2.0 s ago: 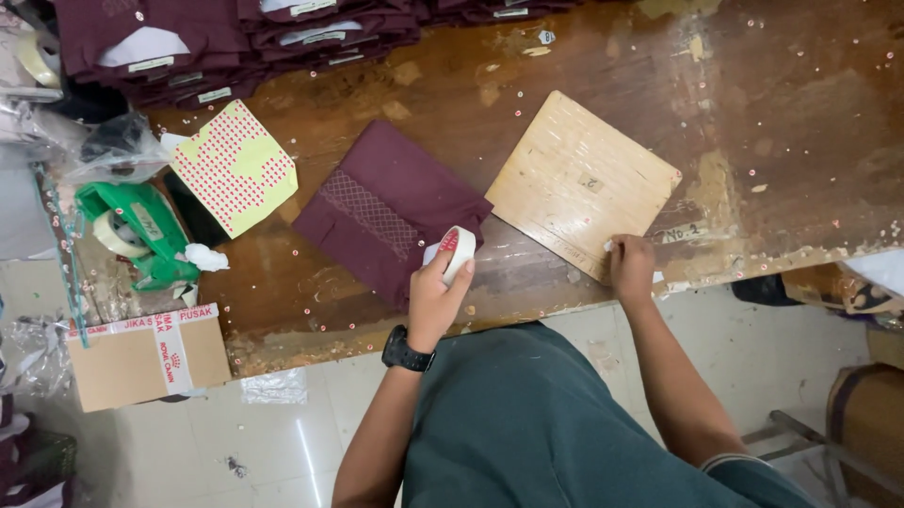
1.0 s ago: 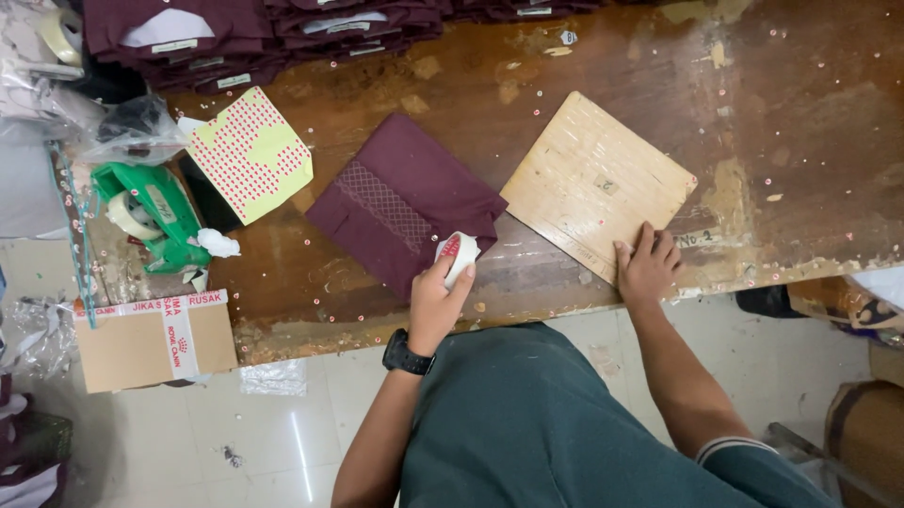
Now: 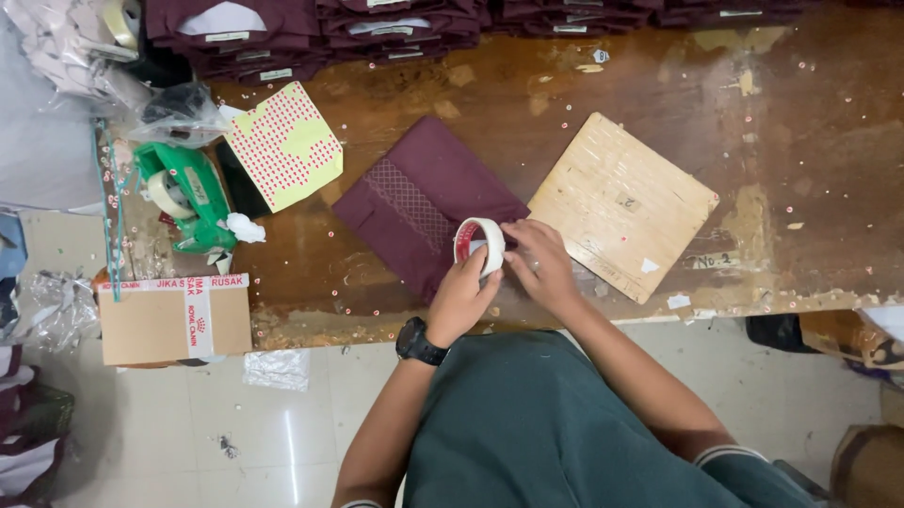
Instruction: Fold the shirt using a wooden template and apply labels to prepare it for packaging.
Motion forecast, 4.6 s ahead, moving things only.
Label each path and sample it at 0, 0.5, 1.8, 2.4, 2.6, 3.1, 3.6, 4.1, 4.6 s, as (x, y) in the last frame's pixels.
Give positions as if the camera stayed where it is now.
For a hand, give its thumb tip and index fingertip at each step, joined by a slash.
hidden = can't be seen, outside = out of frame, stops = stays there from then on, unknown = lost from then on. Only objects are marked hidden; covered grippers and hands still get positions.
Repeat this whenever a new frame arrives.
white tape roll with red core: (479, 246) (467, 248) (468, 262) (455, 265) (453, 262) (459, 277) (464, 287) (462, 284) (457, 283)
left hand: (501, 270)/(493, 246) (489, 269)/(487, 248) (475, 260)/(477, 256) (477, 273)/(468, 255) (479, 277)/(471, 255) (483, 294)/(476, 289) (484, 302)/(478, 298) stops
right hand: (503, 253)/(505, 229) (492, 248)/(489, 234) (492, 243)/(496, 223) (486, 265)/(473, 246) (491, 267)/(482, 251) (489, 286)/(486, 286) (491, 297)/(490, 296) stops

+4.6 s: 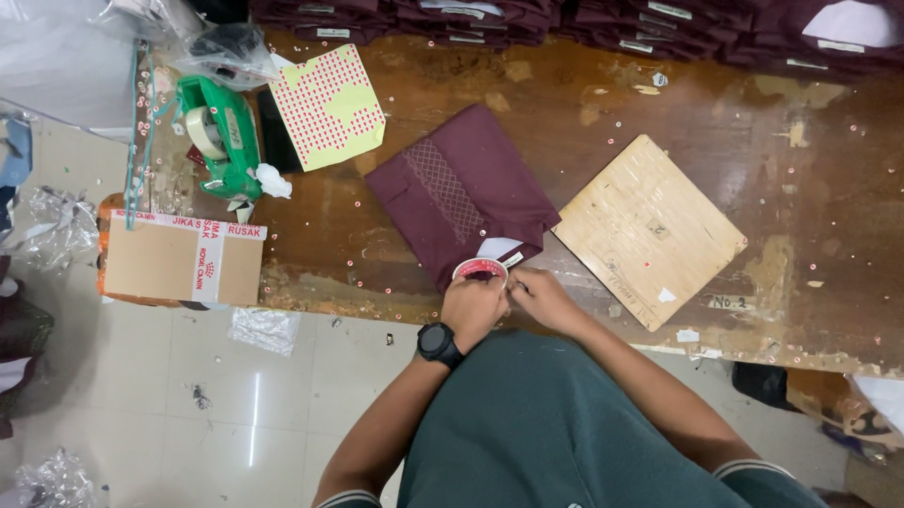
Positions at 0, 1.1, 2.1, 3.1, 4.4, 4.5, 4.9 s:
white tape roll with red core: (479, 275) (260, 247) (186, 213) stops
folded maroon shirt: (463, 193) (463, 193) (463, 193) (450, 202) (475, 248) stops
small white tape strip: hidden (490, 248) (330, 234) (468, 271) (495, 286) (499, 281) (517, 232)
left hand: (502, 293)/(495, 294) (287, 250)/(276, 246) (350, 239)/(351, 233) (381, 197)/(377, 193) (411, 231)/(394, 200) (419, 232)/(405, 201) (474, 257)/(482, 228)
right hand: (514, 289)/(514, 297) (491, 259)/(486, 246) (356, 240)/(344, 195) (475, 276)/(477, 277) (510, 288)/(507, 279) (512, 286)/(512, 276) (532, 234)/(527, 226)

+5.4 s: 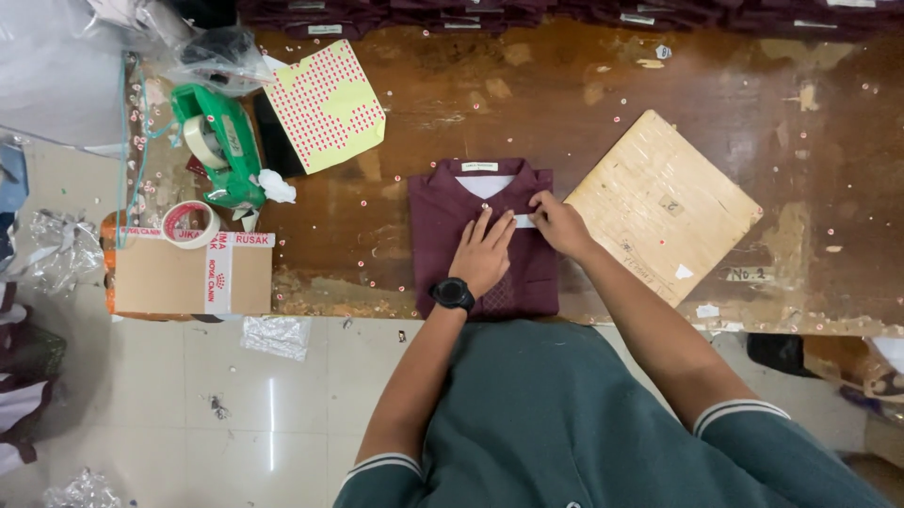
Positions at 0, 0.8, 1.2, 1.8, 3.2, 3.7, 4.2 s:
folded maroon shirt: (483, 238) (483, 238) (483, 238) (483, 238) (483, 238) (483, 238) (468, 222)
small white tape strip: (524, 222) (551, 221) (552, 211) (543, 227) stops
left hand: (501, 252)/(515, 222) (510, 252)/(514, 230) (508, 250)/(516, 222) (509, 249)/(519, 222) (511, 271)/(508, 245) (472, 262)/(467, 243) (425, 261)/(406, 260)
right hand: (534, 218)/(533, 207) (528, 256)/(517, 222) (523, 267)/(521, 223) (540, 257)/(546, 215) (518, 247)/(514, 221) (545, 256)/(549, 232) (528, 235)/(532, 225)

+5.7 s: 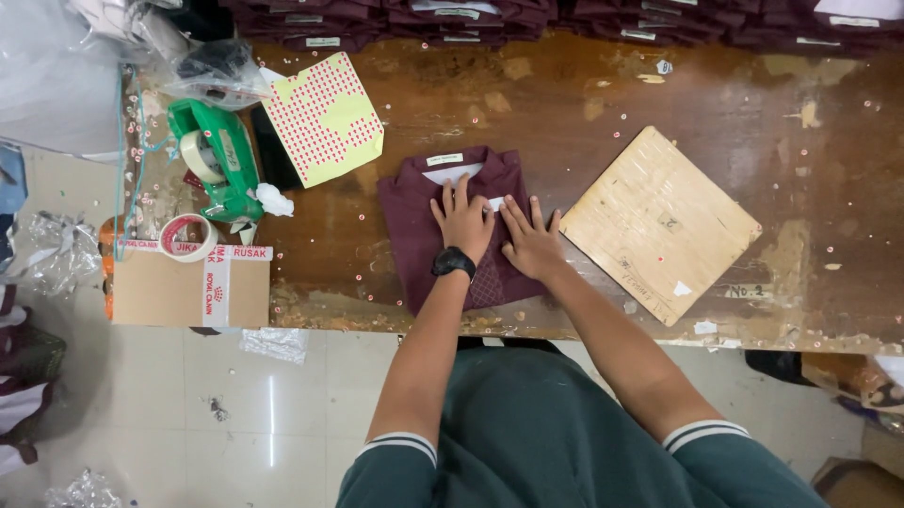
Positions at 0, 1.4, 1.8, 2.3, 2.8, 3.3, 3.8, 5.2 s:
left hand: (489, 210)/(485, 208) (451, 280)/(447, 256) (301, 227)/(296, 215) outside outside outside outside (359, 203)/(377, 189)
right hand: (507, 247)/(502, 208) (460, 276)/(446, 247) (365, 260)/(347, 231) (283, 202)/(273, 178) (277, 180)/(271, 167) (294, 179)/(290, 166) (288, 178)/(285, 169) (459, 202)/(454, 204)

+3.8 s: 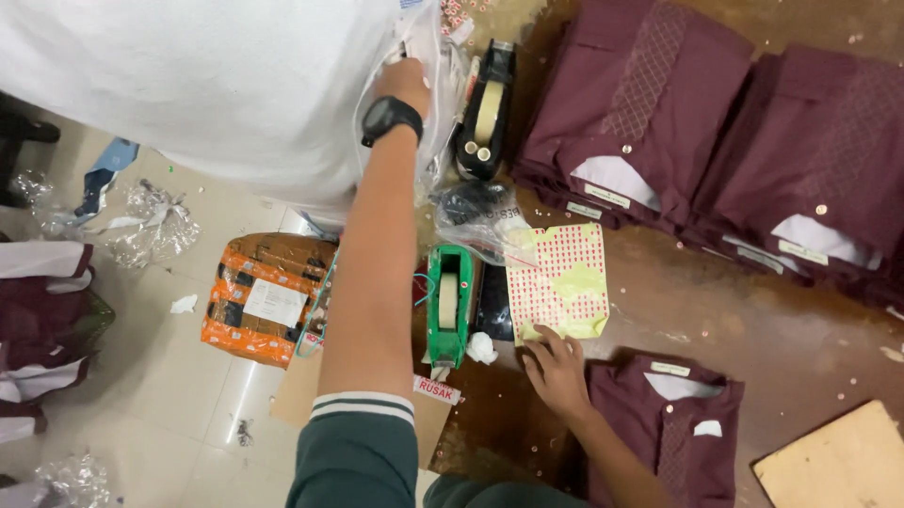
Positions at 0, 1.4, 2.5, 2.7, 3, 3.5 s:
small white tape strip: (708, 428) (708, 428) (783, 487) hidden hidden hidden
white paper hang tag: hidden (640, 492) (728, 491) outside outside outside
left hand: (411, 86)/(420, 90) (656, 469)/(678, 458) (713, 493)/(729, 467) outside/(779, 486) outside/(785, 495) outside/(793, 504)
right hand: (528, 358)/(526, 344) (711, 455)/(698, 448) outside outside outside outside

